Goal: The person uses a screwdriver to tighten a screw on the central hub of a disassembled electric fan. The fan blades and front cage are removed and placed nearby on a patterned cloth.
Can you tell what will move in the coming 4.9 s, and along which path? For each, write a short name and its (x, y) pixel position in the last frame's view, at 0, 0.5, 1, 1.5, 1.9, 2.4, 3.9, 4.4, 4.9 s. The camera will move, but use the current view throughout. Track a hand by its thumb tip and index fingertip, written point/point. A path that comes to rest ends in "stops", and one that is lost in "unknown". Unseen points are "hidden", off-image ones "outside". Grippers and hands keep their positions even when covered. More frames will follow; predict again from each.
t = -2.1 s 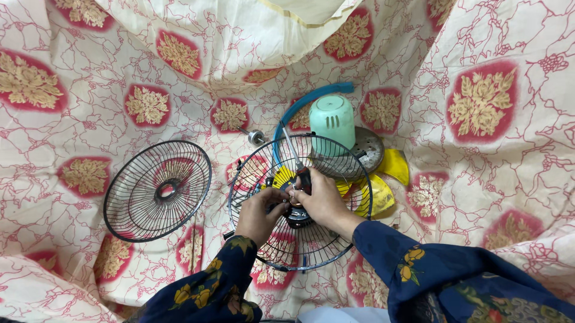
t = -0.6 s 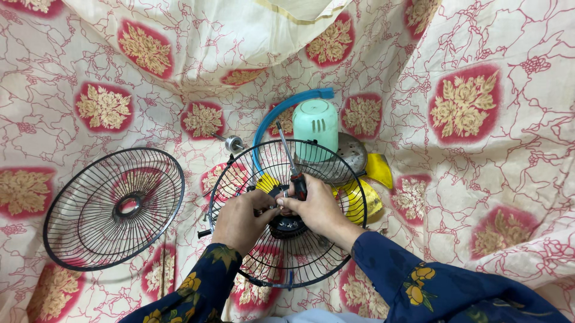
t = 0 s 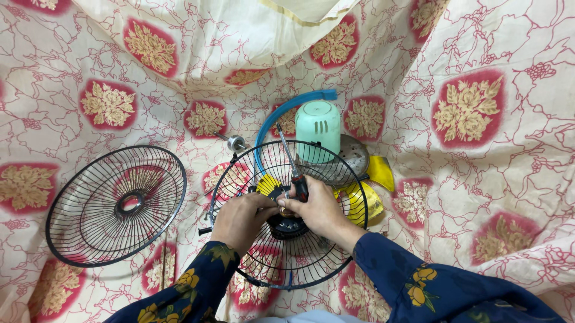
screwdriver with black and red handle: (294, 169) (294, 168) (294, 170) (275, 161) (252, 203) (253, 199) (253, 197) (257, 204) (262, 206)
left hand: (275, 211)/(272, 206) (277, 211)/(267, 206) (272, 213)/(267, 200) (272, 214)/(265, 186) (271, 216)/(265, 201) (272, 211)/(261, 196) (267, 212)/(260, 191) (266, 216)/(263, 203) (269, 213)/(265, 204)
right hand: (283, 201)/(293, 196) (282, 201)/(295, 196) (282, 202)/(295, 197) (271, 194)/(279, 180) (282, 215)/(278, 210) (274, 213)/(278, 203) (272, 209)/(274, 196) (273, 216)/(274, 203) (276, 221)/(271, 205)

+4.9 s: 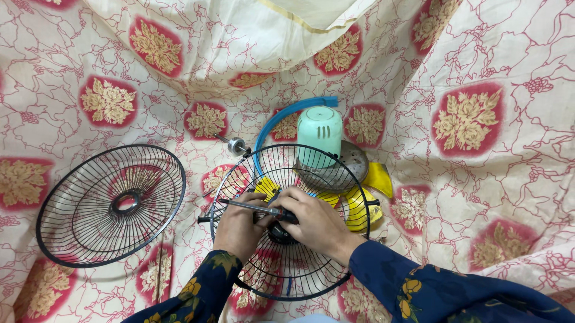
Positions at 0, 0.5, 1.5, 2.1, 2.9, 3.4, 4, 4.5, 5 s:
screwdriver with black and red handle: (266, 210) (262, 209) (260, 205) (266, 206) (285, 200) (289, 198) (291, 200) (291, 198) (311, 179)
left hand: (271, 217)/(267, 208) (271, 218)/(264, 206) (270, 218)/(265, 204) (274, 216)/(266, 205) (274, 217)/(279, 207) (278, 216)/(268, 213) (275, 215)/(270, 209) (278, 216)/(276, 208) (273, 213)/(273, 204)
right hand: (280, 226)/(275, 209) (280, 223)/(278, 209) (275, 218)/(283, 205) (282, 221)/(280, 207) (290, 214)/(290, 208) (288, 212)/(290, 206) (289, 215)/(289, 208) (291, 216)/(291, 208) (302, 200)/(306, 191)

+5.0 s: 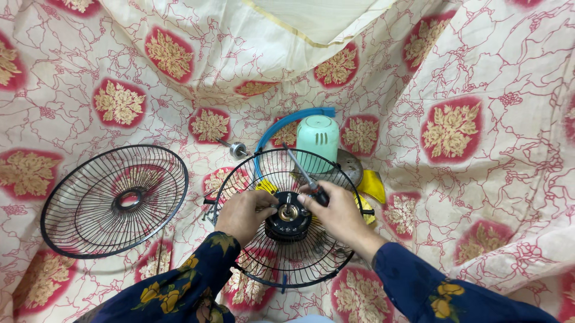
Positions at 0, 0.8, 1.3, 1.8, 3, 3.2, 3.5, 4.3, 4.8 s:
screwdriver with black and red handle: (310, 180) (293, 141) (319, 164) (307, 173) (305, 172) (305, 172) (300, 172) stops
left hand: (272, 211)/(273, 204) (270, 210)/(269, 199) (297, 217)/(290, 184) (302, 217)/(297, 186) (304, 218)/(301, 199) (305, 215)/(301, 195) (305, 218)/(299, 195) (302, 219)/(306, 197) (302, 224)/(305, 201)
right hand: (301, 199)/(304, 192) (298, 141)/(302, 118) (312, 139)/(317, 127) (302, 151)/(305, 141) (293, 144)/(307, 136) (295, 152)/(312, 140) (289, 154)/(287, 136) (281, 151)/(297, 141) (286, 144)/(294, 138)

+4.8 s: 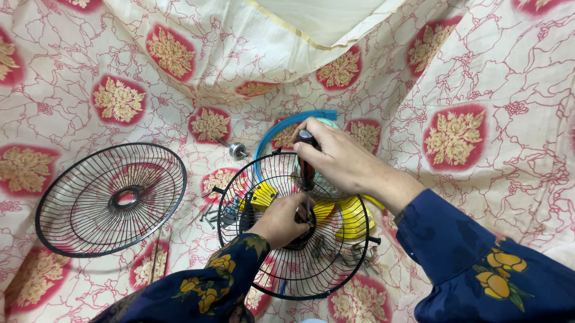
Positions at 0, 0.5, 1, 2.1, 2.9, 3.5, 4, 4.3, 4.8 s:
screwdriver with black and red handle: (307, 176) (305, 174) (319, 172) (312, 176) (308, 175) (317, 170) (310, 176) (311, 171) (302, 172)
right hand: (298, 147)/(305, 141) (290, 151)/(291, 140) (304, 143)/(311, 131) (294, 153)/(306, 136) (298, 160)/(298, 136) (299, 149)/(318, 134) (302, 153)/(294, 139) (294, 145)/(296, 131) (292, 153)/(283, 135)

